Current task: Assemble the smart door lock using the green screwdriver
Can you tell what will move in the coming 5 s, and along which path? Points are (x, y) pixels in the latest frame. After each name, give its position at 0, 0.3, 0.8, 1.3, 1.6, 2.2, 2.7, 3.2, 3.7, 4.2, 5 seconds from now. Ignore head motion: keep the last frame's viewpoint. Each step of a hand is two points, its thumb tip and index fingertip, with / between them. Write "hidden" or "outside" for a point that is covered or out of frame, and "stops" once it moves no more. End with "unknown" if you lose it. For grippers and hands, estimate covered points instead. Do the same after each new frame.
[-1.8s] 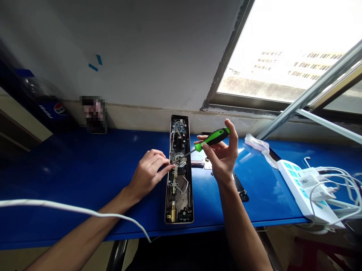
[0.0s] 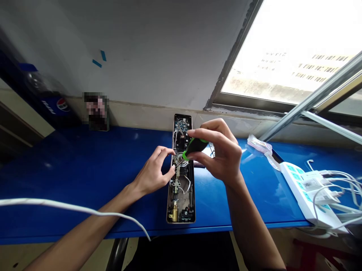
green and black screwdriver: (191, 151) (190, 149) (192, 151) (190, 150) (190, 151) (189, 151) (190, 153) (189, 150) (187, 149) (187, 148) (208, 163)
left hand: (173, 166)/(176, 155) (173, 165)/(176, 155) (174, 163)/(176, 157) (175, 162)/(176, 157) (174, 162)/(176, 156) (174, 162)/(176, 157) (173, 162)/(175, 157) (173, 162)/(176, 157) (174, 161)/(176, 156) (175, 161)/(176, 154) (191, 159)/(196, 157)
right hand: (192, 150)/(190, 131) (192, 151)/(193, 129) (194, 149)/(192, 131) (201, 144)/(192, 126) (195, 150)/(192, 130) (197, 147)/(194, 130) (189, 156)/(191, 134) (197, 144)/(190, 126) (193, 148)/(186, 127) (183, 156)/(182, 133) (209, 165)/(203, 161)

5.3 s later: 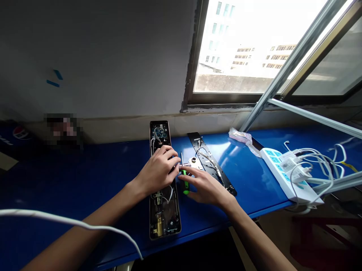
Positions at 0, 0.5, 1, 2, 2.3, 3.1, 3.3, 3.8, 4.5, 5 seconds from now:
small brass-coloured metal plate: (195, 163) (195, 163) (195, 163) (168, 167) (162, 173) stops
white wrapped connector cable: (208, 158) (208, 158) (208, 158) (208, 158) (208, 158) (208, 158) (206, 154) (182, 147) (171, 137) (180, 141)
left hand: (179, 165)/(182, 165) (188, 168)/(187, 170) (187, 169)/(186, 170) (148, 161)/(159, 155) (145, 161)/(156, 155) (193, 167)/(195, 168) (197, 166)/(199, 165) (163, 135)/(169, 131) (159, 136)/(161, 126) (162, 140)/(162, 133)
right hand: (188, 190)/(177, 179) (197, 161)/(191, 158) (192, 161)/(190, 155) (171, 162)/(162, 160) (163, 168)/(155, 166) (205, 158)/(203, 154) (208, 160)/(203, 157) (180, 142)/(176, 136) (166, 130)/(163, 131) (171, 133)/(167, 132)

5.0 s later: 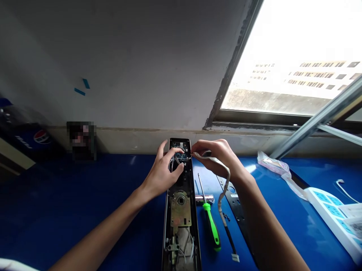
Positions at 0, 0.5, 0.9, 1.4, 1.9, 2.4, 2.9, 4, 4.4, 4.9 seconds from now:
white wrapped connector cable: (225, 189) (194, 198) (203, 197) (210, 194) (208, 193) (212, 194) (211, 196) (259, 216) (254, 207) (240, 188)
long black back plate: (236, 207) (236, 207) (236, 207) (236, 207) (236, 207) (236, 207) hidden (239, 205) (235, 204) (241, 191)
left hand: (183, 164)/(184, 154) (184, 167)/(187, 156) (186, 167)/(186, 158) (187, 168)/(185, 158) (186, 168)/(185, 157) (186, 168)/(185, 153) (186, 168)/(185, 152) (230, 184)/(230, 188) (233, 186)/(224, 187) (210, 177)/(214, 167)
right hand: (198, 158)/(192, 157) (194, 159)/(187, 161) (196, 159)/(187, 158) (193, 156)/(193, 157) (192, 157)/(192, 158) (192, 159)/(194, 159) (191, 158)/(193, 159) (226, 193)/(238, 187) (229, 188)/(234, 183) (240, 173)/(237, 175)

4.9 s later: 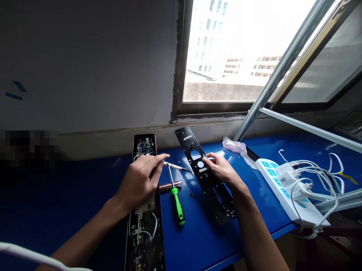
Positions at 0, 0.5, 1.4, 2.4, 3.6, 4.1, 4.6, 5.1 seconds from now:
white wrapped connector cable: (171, 166) (151, 157) (168, 166) (151, 206) (186, 182) stops
long black back plate: (204, 173) (184, 173) (148, 185) (131, 197) (135, 203) (136, 208) (134, 205) (134, 204)
left hand: (165, 164)/(170, 155) (137, 155)/(144, 152) (120, 152)/(130, 155) (136, 159)/(141, 165) (146, 169)/(139, 166) (141, 173)/(139, 160) (146, 164)/(148, 161) (146, 163)/(146, 159)
right hand: (201, 157)/(200, 160) (181, 157)/(180, 159) (153, 167)/(156, 170) (140, 182)/(134, 161) (156, 160)/(154, 163) stops

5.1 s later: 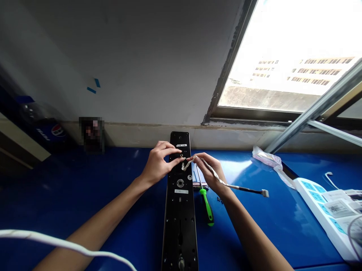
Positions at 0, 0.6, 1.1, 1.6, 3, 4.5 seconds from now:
green and black screwdriver: (204, 197) (204, 197) (204, 197) (204, 197) (204, 197) (218, 182)
white wrapped connector cable: (223, 183) (222, 182) (220, 187) (200, 181) stops
left hand: (184, 159)/(183, 155) (184, 158)/(182, 158) (181, 160)/(183, 150) (178, 165)/(180, 147) (179, 158)/(180, 154) (209, 184)/(213, 186)
right hand: (194, 157)/(189, 159) (194, 158)/(188, 159) (190, 163)/(188, 162) (188, 166)/(186, 170) (190, 173)/(184, 170) (214, 183)/(214, 180)

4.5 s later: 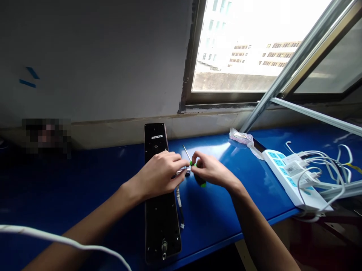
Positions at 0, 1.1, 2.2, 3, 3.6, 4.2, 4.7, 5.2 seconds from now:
green and black screwdriver: (194, 167) (233, 157) (227, 160) (185, 106) (155, 101) (150, 106) (148, 109) (149, 112)
small black screw: hidden hidden (212, 185) (172, 154) (150, 130) (149, 132) (150, 136) (152, 139)
left hand: (184, 171)/(188, 172) (198, 183)/(200, 186) (200, 186)/(198, 189) (178, 159)/(178, 164) (164, 152)/(166, 146) (162, 152)/(163, 139) (166, 157)/(162, 141) (166, 157)/(165, 147)
right hand: (192, 169)/(192, 166) (227, 145)/(232, 140) (219, 151)/(226, 143) (188, 98)/(196, 86) (165, 125)/(169, 82) (167, 121)/(162, 90) (172, 116)/(164, 95) (171, 114)/(160, 93)

